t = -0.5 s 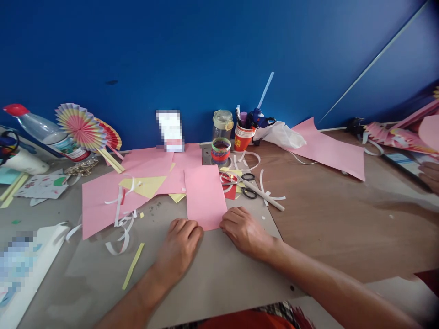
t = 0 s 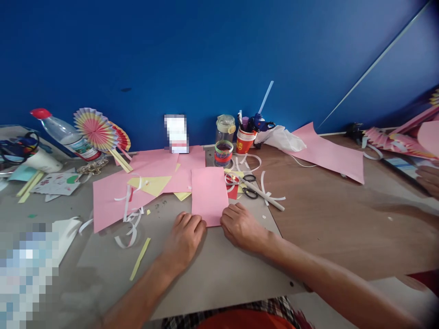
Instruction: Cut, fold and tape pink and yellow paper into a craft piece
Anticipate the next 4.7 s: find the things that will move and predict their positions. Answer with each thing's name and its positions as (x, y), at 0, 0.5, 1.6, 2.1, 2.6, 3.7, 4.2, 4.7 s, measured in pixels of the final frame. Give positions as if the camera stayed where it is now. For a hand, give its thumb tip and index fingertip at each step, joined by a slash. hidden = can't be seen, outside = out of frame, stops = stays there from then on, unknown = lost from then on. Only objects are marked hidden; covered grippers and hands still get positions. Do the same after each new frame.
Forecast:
pink paper sheet with red and yellow borders: (209, 196) (229, 273) (220, 275) (220, 275) (219, 276) (219, 280) stops
left hand: (200, 227)/(203, 230) (205, 258)/(205, 275) (202, 225)/(203, 231) (197, 226)/(197, 233) (192, 234)/(196, 238) (192, 247)/(215, 230) (194, 246)/(212, 230) (194, 243)/(211, 229)
right hand: (224, 223)/(226, 227) (257, 250)/(242, 257) (230, 223)/(229, 226) (233, 224)/(231, 228) (232, 229)/(234, 235) (235, 237)/(234, 239) (240, 230)/(229, 226) (225, 235)/(221, 232)

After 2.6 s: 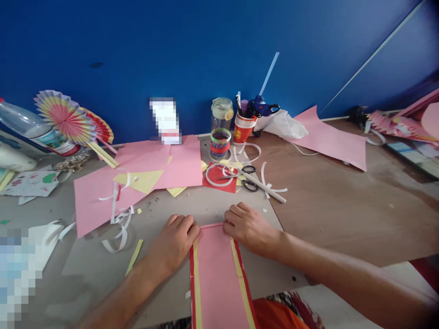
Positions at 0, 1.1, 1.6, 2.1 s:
left hand: (188, 234)/(192, 238) (189, 246)/(213, 227) (191, 246)/(209, 227) (190, 242)/(209, 226)
right hand: (231, 225)/(233, 232) (234, 234)/(233, 236) (240, 226)/(228, 223) (224, 233)/(220, 229)

